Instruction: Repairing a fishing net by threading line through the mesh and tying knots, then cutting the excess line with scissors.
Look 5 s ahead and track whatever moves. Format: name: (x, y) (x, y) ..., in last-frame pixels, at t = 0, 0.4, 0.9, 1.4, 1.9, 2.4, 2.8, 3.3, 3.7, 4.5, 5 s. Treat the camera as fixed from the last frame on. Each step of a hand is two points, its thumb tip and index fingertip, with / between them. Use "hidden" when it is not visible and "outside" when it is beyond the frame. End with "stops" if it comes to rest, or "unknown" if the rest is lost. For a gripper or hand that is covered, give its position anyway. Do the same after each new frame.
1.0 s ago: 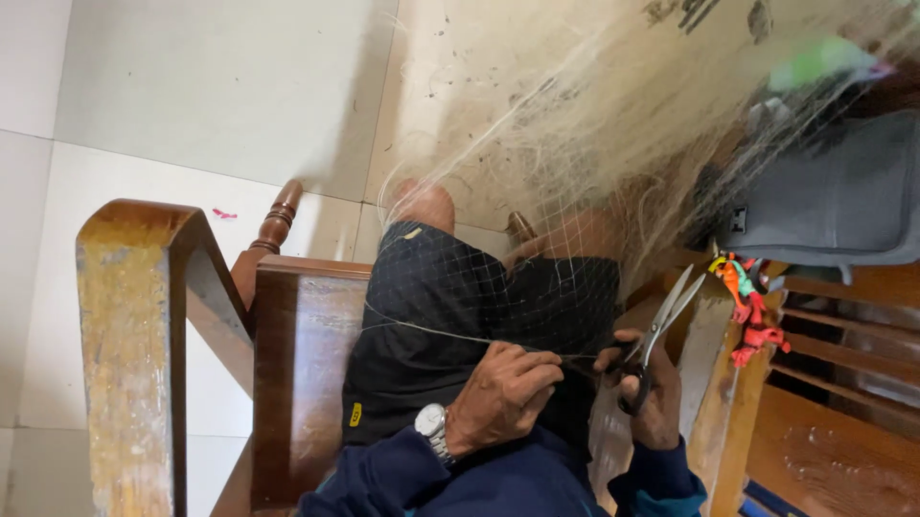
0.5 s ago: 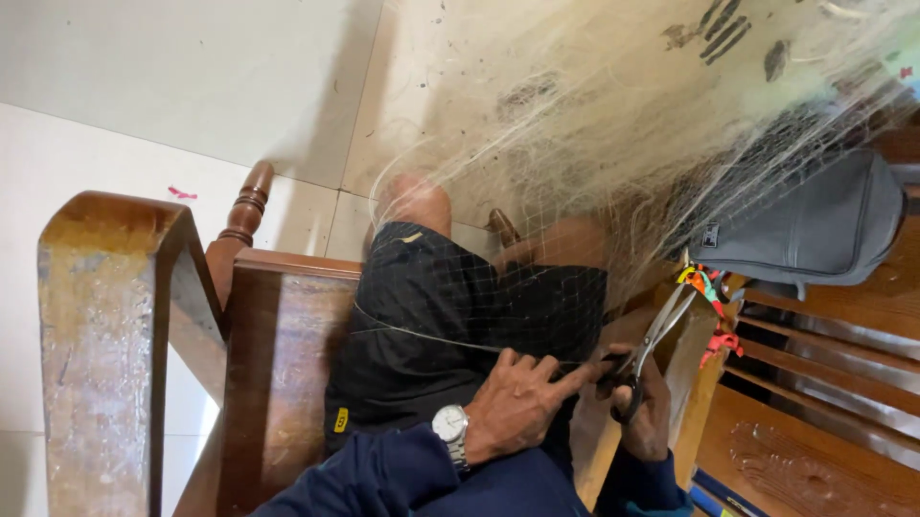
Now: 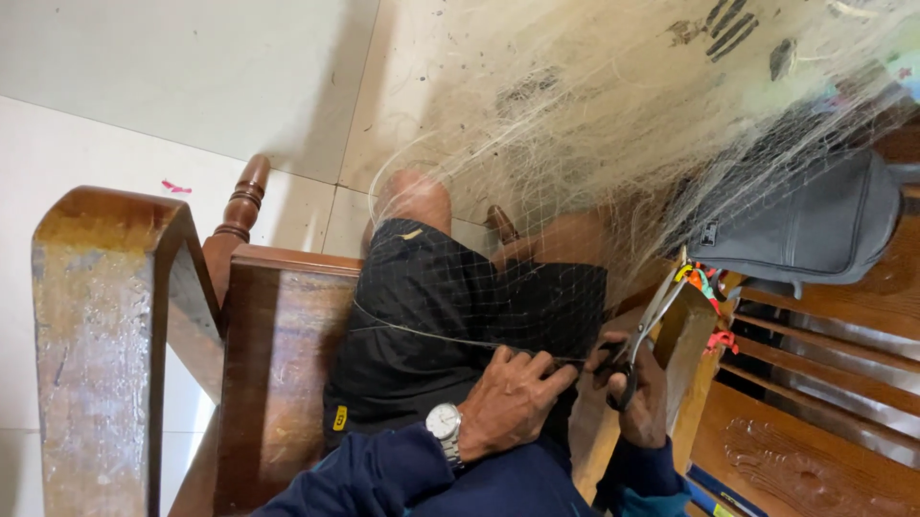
black-handled scissors: (640, 337) (637, 342) (638, 339) (620, 379) (600, 349) (594, 340) (646, 380) (669, 329) (707, 335) (715, 332) (691, 320)
translucent fishing net: (611, 141) (609, 139) (606, 140) (610, 146) (609, 146) (608, 146) (613, 148) (619, 158) (637, 158) (639, 149) (626, 148)
left hand: (551, 395)/(574, 372) (552, 393)/(583, 360) (551, 396)/(581, 365) (554, 394)/(582, 366) (557, 395)/(578, 373) (554, 393)/(578, 368) (556, 392)/(581, 363) (557, 394)/(580, 360) (567, 393)/(584, 381) (569, 317)/(575, 304) (548, 324)/(552, 326)
right hand: (617, 378)/(607, 337) (616, 386)/(605, 343) (613, 384)/(606, 343) (612, 420)/(603, 382) (600, 396)/(607, 366) (593, 379)/(596, 343) (661, 425)/(641, 423) (639, 381)/(627, 321) (719, 372)/(673, 330) (720, 376)/(678, 331) (687, 356)/(656, 316)

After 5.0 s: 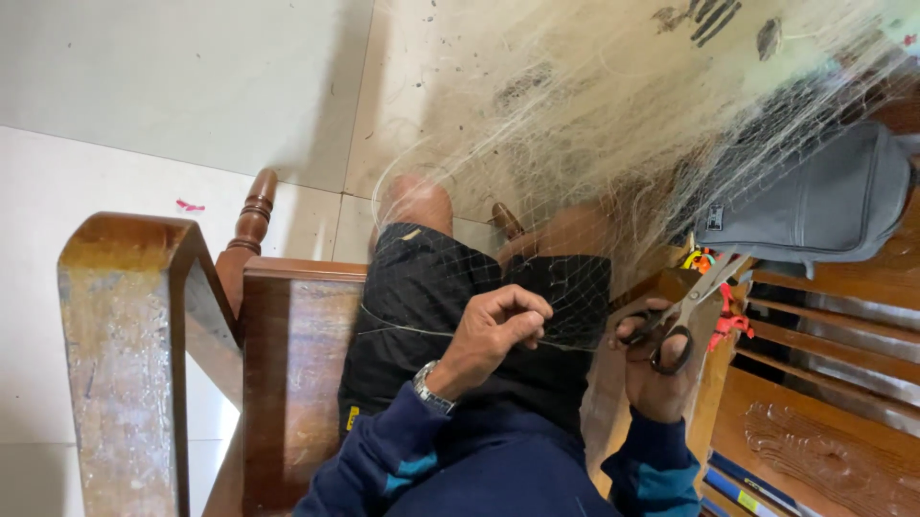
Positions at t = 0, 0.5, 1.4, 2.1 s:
black-handled scissors: (684, 306) (711, 303) (592, 380) (575, 352)
translucent fishing net: (608, 141) (606, 131) (635, 124) (662, 128)
right hand: (682, 342)/(651, 304) (687, 332)/(678, 297) (606, 428)/(580, 416) (584, 402)/(569, 382)

